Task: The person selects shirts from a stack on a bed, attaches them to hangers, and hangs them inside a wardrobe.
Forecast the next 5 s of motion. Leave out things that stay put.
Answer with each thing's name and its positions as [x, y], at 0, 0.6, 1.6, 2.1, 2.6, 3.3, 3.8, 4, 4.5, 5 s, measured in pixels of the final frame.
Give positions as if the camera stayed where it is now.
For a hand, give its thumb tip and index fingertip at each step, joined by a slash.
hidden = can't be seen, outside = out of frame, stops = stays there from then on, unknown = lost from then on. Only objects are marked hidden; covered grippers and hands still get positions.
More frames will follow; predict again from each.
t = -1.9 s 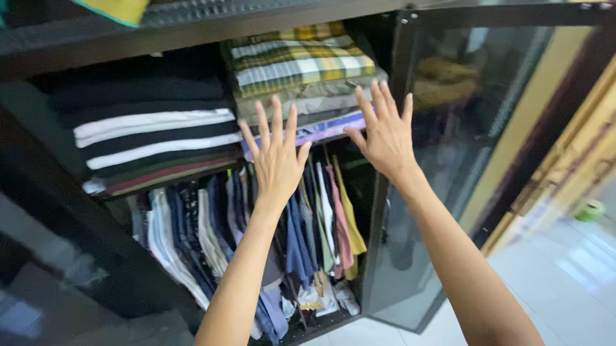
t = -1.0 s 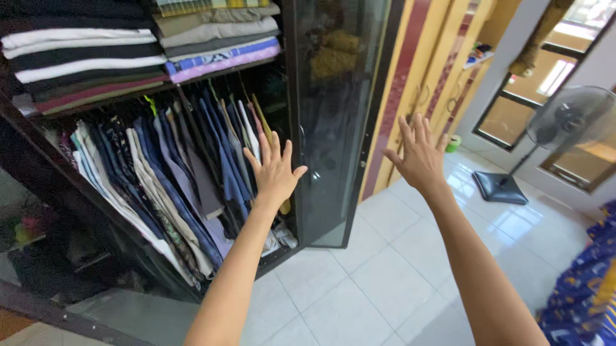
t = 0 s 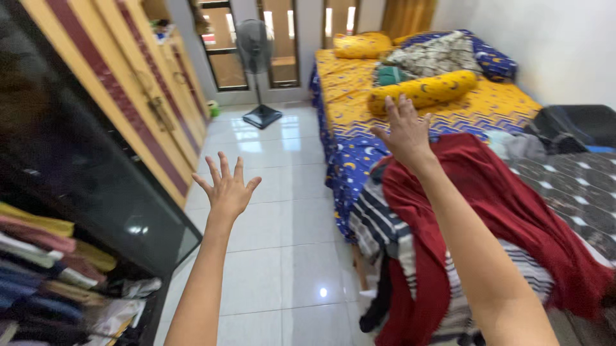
maroon long-sleeve shirt on black hanger: [462, 202] [462, 202] [469, 181] [434, 262] [309, 340] outside outside outside outside outside
left hand: [260, 179]/[239, 158] [384, 187]/[365, 167] [422, 166]/[422, 164] [320, 224]/[313, 217] [237, 345]/[223, 339] outside outside outside outside outside
right hand: [372, 129]/[391, 97] [481, 155]/[503, 130] [491, 155]/[500, 141] [433, 198]/[423, 197] [323, 261]/[307, 252] [322, 340]/[320, 332] [305, 285]/[296, 269] [346, 271]/[345, 269] [263, 270]/[250, 256] [234, 327]/[219, 307]

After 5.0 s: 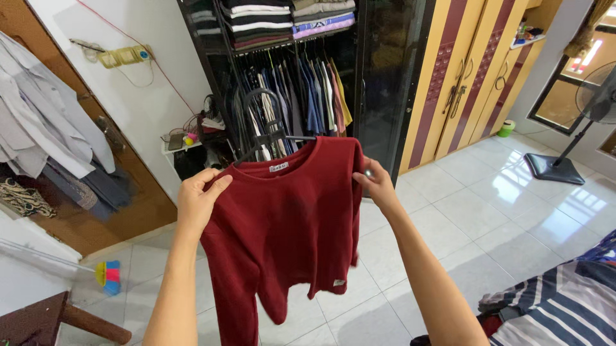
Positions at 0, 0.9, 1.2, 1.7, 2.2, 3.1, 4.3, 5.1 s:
maroon long-sleeve shirt on black hanger: [289, 226] [299, 236] [301, 235] [301, 231] [313, 218] [353, 242] [372, 221] [383, 213]
left hand: [229, 177]/[225, 183] [226, 184]/[223, 194] [232, 186]/[230, 194] [250, 188]/[245, 190] [227, 205]/[235, 213] [302, 218]/[304, 219] [374, 258]/[384, 264] [327, 205]/[321, 200]
right hand: [356, 173]/[361, 158] [369, 201]/[369, 189] [375, 193]/[378, 193] [382, 176]/[396, 162] [332, 157]/[331, 156] [376, 172]/[373, 180] [381, 147]/[387, 128] [412, 138]/[426, 131]

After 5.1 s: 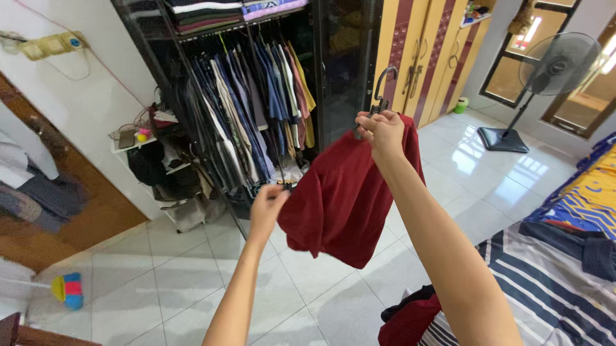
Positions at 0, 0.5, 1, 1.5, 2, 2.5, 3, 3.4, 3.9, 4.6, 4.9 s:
maroon long-sleeve shirt on black hanger: [342, 197] [356, 199] [356, 216] [337, 213] [339, 224] [344, 229] [358, 246] [363, 252] [372, 254] [355, 238] [350, 224]
left hand: [286, 195]/[280, 190] [326, 179]/[321, 159] [338, 164]/[334, 168] [320, 172]/[314, 174] [335, 191]/[349, 174] [337, 194]/[339, 197] [344, 207]/[346, 212] [354, 218]/[354, 223] [352, 224]/[351, 228] [344, 192]/[345, 208] [331, 182]/[334, 200]
right hand: [364, 120]/[377, 112] [371, 124]/[382, 122] [366, 153]/[366, 155] [373, 165]/[373, 167] [362, 138]/[360, 142] [385, 129]/[385, 137] [364, 197]/[357, 202] [368, 195]/[366, 198] [367, 188]/[364, 192] [370, 198]/[367, 204] [354, 194]/[352, 200]

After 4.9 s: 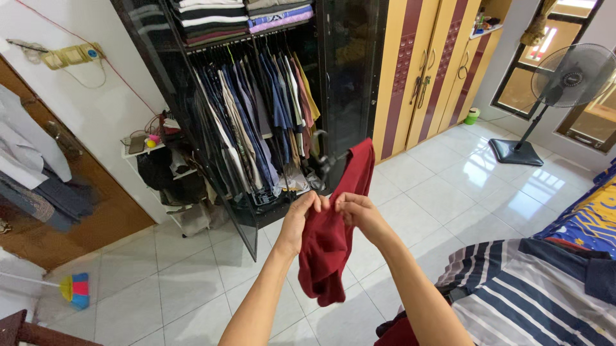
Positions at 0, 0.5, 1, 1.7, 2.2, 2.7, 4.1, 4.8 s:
maroon long-sleeve shirt on black hanger: [332, 235] [315, 246] [290, 250] [246, 232] [264, 222] [264, 227] [299, 223] [352, 134]
left hand: [312, 192]/[315, 211] [307, 193]/[303, 211] [267, 198]/[260, 214] [253, 196]/[255, 164] [219, 190]/[211, 183] [213, 187]/[212, 179] [287, 166]/[285, 162] [310, 111]/[310, 107]
right hand: [339, 205]/[337, 211] [321, 198]/[318, 204] [384, 179]/[381, 185] [333, 191]/[329, 168] [296, 159]/[299, 155] [292, 164]/[297, 161] [302, 148]/[305, 149] [374, 104]/[372, 106]

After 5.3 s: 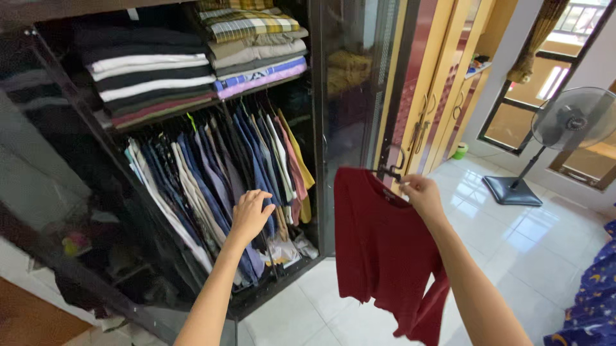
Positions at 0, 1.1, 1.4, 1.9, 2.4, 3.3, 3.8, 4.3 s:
maroon long-sleeve shirt on black hanger: [385, 245] [361, 201] [358, 203] [317, 187] [302, 161] [304, 165] [298, 164] [298, 164]
left hand: [273, 206]/[269, 196] [312, 161]/[311, 155] [297, 173]/[295, 171] [277, 185]/[275, 178] [294, 185]/[293, 183] [292, 160]/[296, 156] [279, 136]/[278, 122] [280, 138]/[281, 124]
right hand: [402, 186]/[402, 181] [383, 169]/[377, 162] [374, 175]/[365, 167] [321, 162]/[319, 155] [293, 118]/[292, 112] [282, 115]/[282, 111] [279, 119]/[280, 103] [299, 171]/[297, 168]

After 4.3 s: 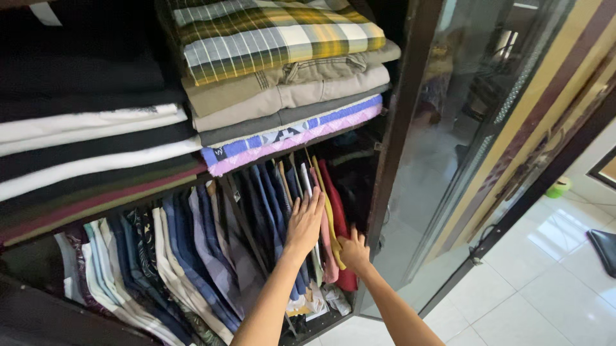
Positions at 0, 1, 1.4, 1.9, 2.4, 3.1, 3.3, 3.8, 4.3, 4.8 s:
left hand: [317, 215]/[320, 191] [476, 302]/[490, 227] outside unknown
right hand: [339, 248]/[337, 241] outside unknown

